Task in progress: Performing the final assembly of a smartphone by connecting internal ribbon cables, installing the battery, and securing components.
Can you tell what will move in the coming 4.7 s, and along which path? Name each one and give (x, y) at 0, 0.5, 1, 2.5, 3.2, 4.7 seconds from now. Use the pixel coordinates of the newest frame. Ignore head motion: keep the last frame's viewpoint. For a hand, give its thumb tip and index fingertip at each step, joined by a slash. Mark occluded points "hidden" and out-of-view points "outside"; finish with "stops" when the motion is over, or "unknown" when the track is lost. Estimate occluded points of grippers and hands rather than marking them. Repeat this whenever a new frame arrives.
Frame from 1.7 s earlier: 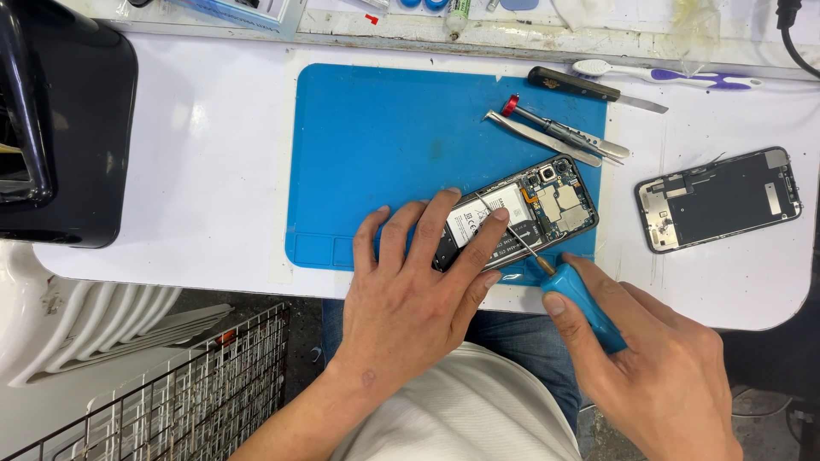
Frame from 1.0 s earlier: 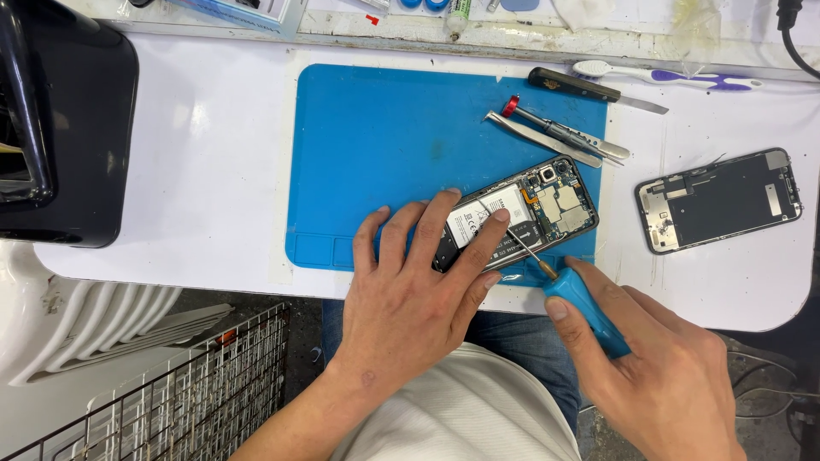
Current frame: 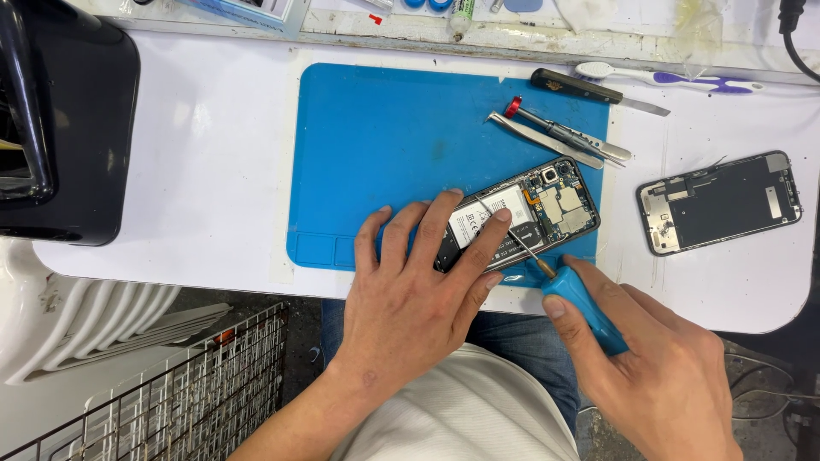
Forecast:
blue-handled rotary tool with thin metal shaft: (577, 297) (584, 295) (600, 300) (483, 412) (624, 301) (617, 291)
left hand: (497, 274)/(504, 216) (502, 278)/(507, 215) (487, 187)/(463, 198) (309, 389)/(301, 399) (563, 300)/(567, 211) (548, 259)/(551, 200)
right hand: (556, 307)/(574, 260) (563, 304)/(580, 259) (582, 310)/(590, 268) (477, 432)/(452, 373) (598, 314)/(612, 284) (595, 300)/(615, 266)

